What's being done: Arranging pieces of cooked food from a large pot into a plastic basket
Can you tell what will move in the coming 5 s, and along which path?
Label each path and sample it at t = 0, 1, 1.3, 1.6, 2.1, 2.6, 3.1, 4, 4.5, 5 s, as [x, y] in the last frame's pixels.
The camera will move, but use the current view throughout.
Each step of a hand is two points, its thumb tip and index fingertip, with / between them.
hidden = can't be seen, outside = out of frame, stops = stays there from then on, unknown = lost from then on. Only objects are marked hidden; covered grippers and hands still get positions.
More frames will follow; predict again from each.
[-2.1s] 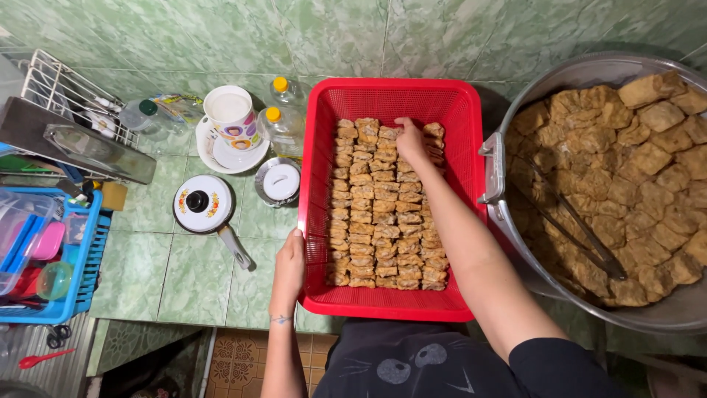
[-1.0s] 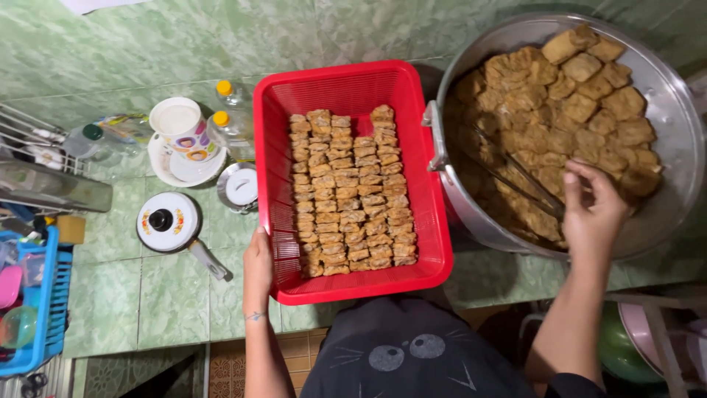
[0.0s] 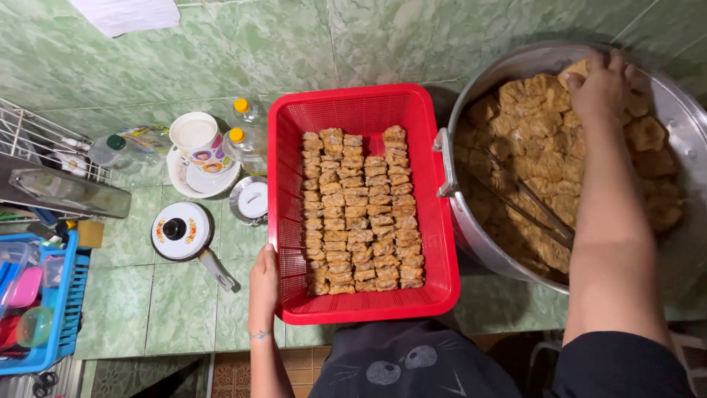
fried tofu piece: [573, 73] [554, 71] [516, 135] [487, 191] [446, 202] [443, 202] [430, 192] [375, 144] [370, 153] [371, 150]
right hand: [568, 74]/[589, 53] [549, 82]/[561, 68] [523, 148]/[531, 132] [484, 195]/[502, 181] [440, 206]/[454, 192] [437, 206]/[452, 194] [428, 201]/[436, 187] [379, 150]/[374, 140] [374, 159]/[368, 154] [380, 157]/[370, 148]

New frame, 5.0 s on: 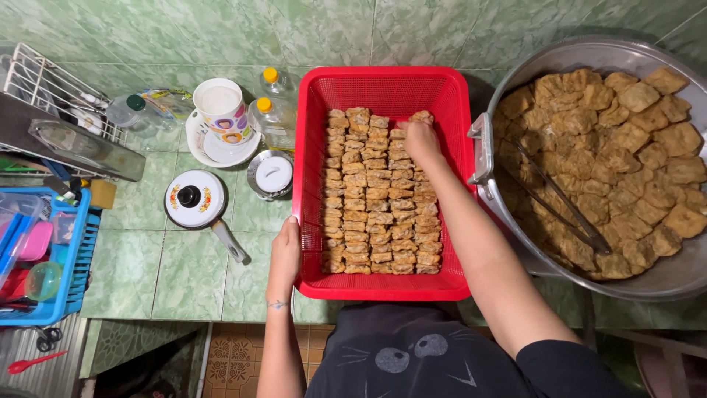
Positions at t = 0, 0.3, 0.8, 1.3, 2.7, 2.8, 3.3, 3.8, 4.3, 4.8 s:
fried tofu piece: hidden hidden hidden hidden [607, 131] [607, 141] [502, 191] [470, 195] stops
left hand: [292, 221]/[301, 218] [291, 222]/[301, 218] [292, 221]/[301, 222] [291, 219]/[303, 234] [296, 220]/[304, 223] [295, 220]/[300, 219] stops
right hand: [405, 141]/[396, 131] [398, 137]/[385, 131] [465, 217]/[451, 203] [601, 220]/[601, 208] [600, 148]/[604, 123] [603, 157]/[610, 131] [509, 201]/[510, 170] [466, 207]/[475, 181] [469, 202]/[480, 182] [464, 202]/[480, 186]

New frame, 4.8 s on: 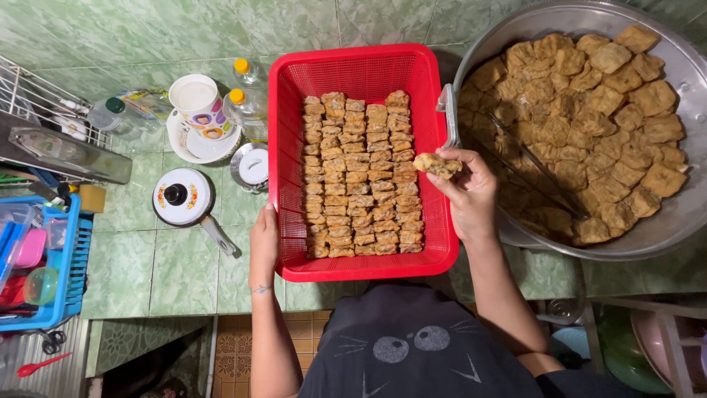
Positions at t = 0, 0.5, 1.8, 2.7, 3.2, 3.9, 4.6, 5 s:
fried tofu piece: [437, 165] [434, 165] [378, 85] [373, 92] [370, 110] [369, 115] [372, 113] [374, 111]
right hand: [429, 172]/[444, 154] [426, 175]/[440, 155] [376, 95]/[383, 76] [377, 100]/[380, 89] [377, 113]/[375, 109] [373, 118]/[374, 119] [360, 113]/[366, 99] [371, 130]/[367, 110]

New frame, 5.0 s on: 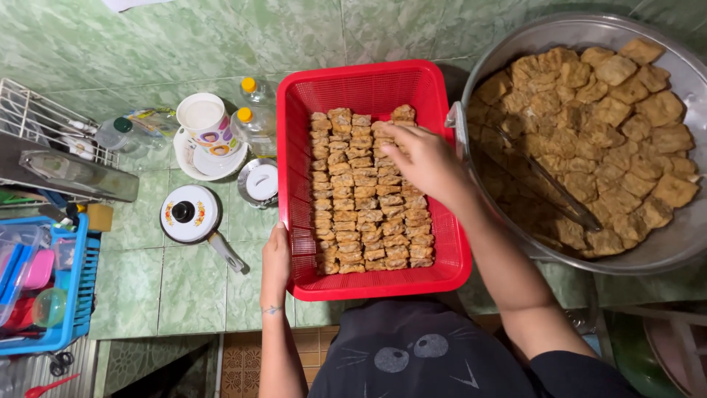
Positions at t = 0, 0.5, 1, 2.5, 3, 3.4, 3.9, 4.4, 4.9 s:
fried tofu piece: [653, 78] [653, 78] [653, 78] [661, 59] [496, 177] [433, 200] [425, 202] [412, 202] [411, 191]
left hand: [280, 226]/[292, 226] [280, 224]/[293, 240] [280, 224]/[290, 244] [279, 224]/[293, 238] [280, 226]/[287, 224] stops
right hand: [385, 148]/[381, 128] [612, 137]/[614, 121] [602, 163]/[630, 135] [686, 52]/[678, 54] [510, 164]/[493, 169] [442, 199]/[431, 189] [429, 214]/[434, 187] [414, 219]/[420, 189] [412, 204]/[425, 184]

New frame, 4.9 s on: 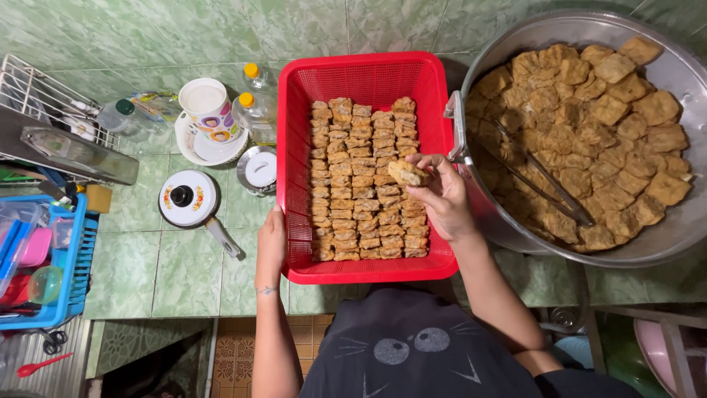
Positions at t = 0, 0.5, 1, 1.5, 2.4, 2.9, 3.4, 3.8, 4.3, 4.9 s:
fried tofu piece: [408, 172] [405, 167] [394, 169] [398, 179] [378, 105] [380, 97] [376, 103] [377, 103] [380, 104] [384, 106]
right hand: [408, 187]/[422, 167] [402, 182]/[417, 166] [397, 179]/[404, 158] [401, 169]/[407, 164] [378, 119]/[388, 98] [389, 107]/[387, 90] [382, 117]/[378, 101] [378, 110]/[377, 101] [381, 129]/[362, 99] [449, 222]/[449, 204]

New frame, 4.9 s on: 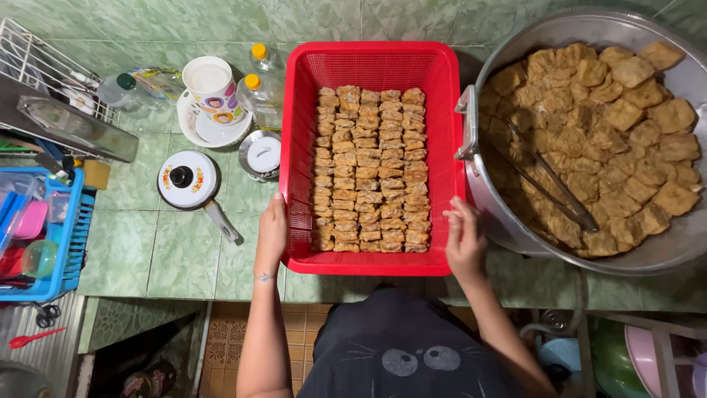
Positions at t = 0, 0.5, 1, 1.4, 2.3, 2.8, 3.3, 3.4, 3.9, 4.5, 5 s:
fried tofu piece: [507, 80] [507, 80] [507, 80] [507, 80] [507, 80] [510, 77] [539, 107] [527, 134] [443, 160] [409, 161] [394, 157]
left hand: [278, 195]/[289, 195] [282, 197]/[290, 198] [283, 197]/[290, 197] [284, 195]/[291, 196] [280, 192]/[294, 208] [274, 192]/[297, 208] [278, 192]/[302, 204] [280, 190]/[294, 199] stops
right hand: [454, 218]/[455, 200] [437, 216]/[430, 201] [440, 219]/[429, 204] [438, 217]/[428, 202] [567, 108]/[575, 94] [502, 88]/[516, 74] [527, 119]/[530, 109] [521, 142]/[522, 141] [438, 168]/[458, 153] [404, 167]/[419, 154] [387, 168]/[396, 151]

